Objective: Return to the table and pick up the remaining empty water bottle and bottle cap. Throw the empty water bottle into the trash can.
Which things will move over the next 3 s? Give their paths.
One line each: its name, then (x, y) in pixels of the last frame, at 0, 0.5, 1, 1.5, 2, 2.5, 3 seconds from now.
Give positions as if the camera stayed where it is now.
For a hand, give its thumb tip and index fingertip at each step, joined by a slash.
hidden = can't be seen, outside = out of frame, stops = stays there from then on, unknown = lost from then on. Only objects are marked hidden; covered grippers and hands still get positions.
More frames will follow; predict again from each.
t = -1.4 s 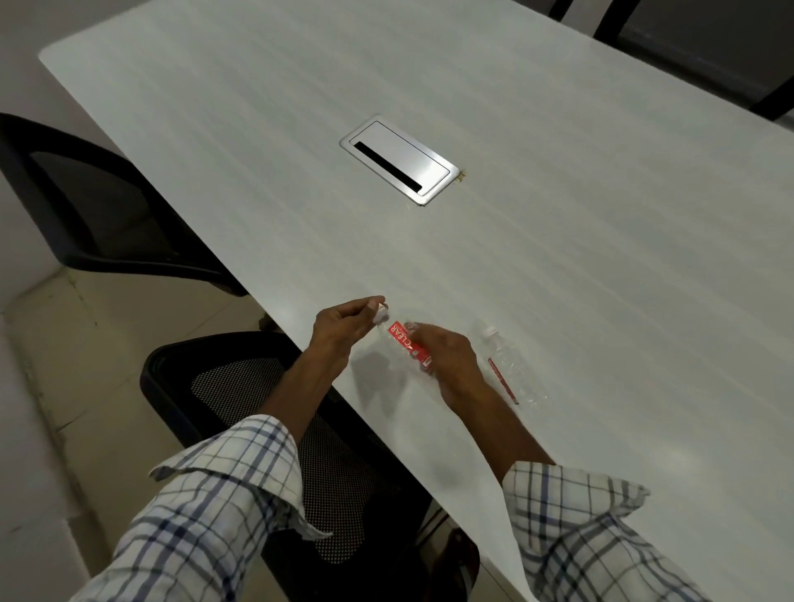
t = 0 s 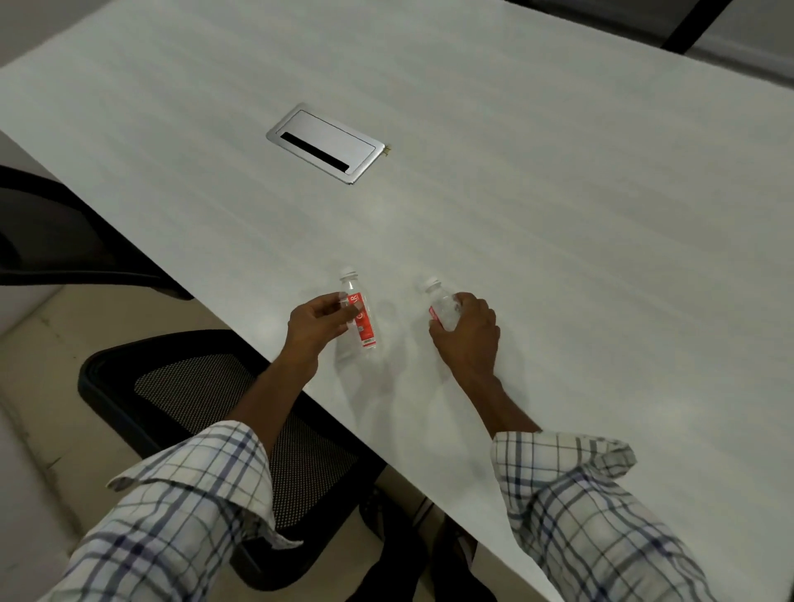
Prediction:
clear plastic bottle with red label and white cap: (359, 313) (542, 338) outside outside hidden outside outside
clear plastic bottle with red label and white cap: (447, 313) (659, 379) outside hidden hidden outside outside
left hand: (358, 308)/(348, 298) (547, 338)/(534, 314) outside outside unknown
right hand: (432, 318)/(456, 302) (626, 370)/(662, 367) outside outside unknown

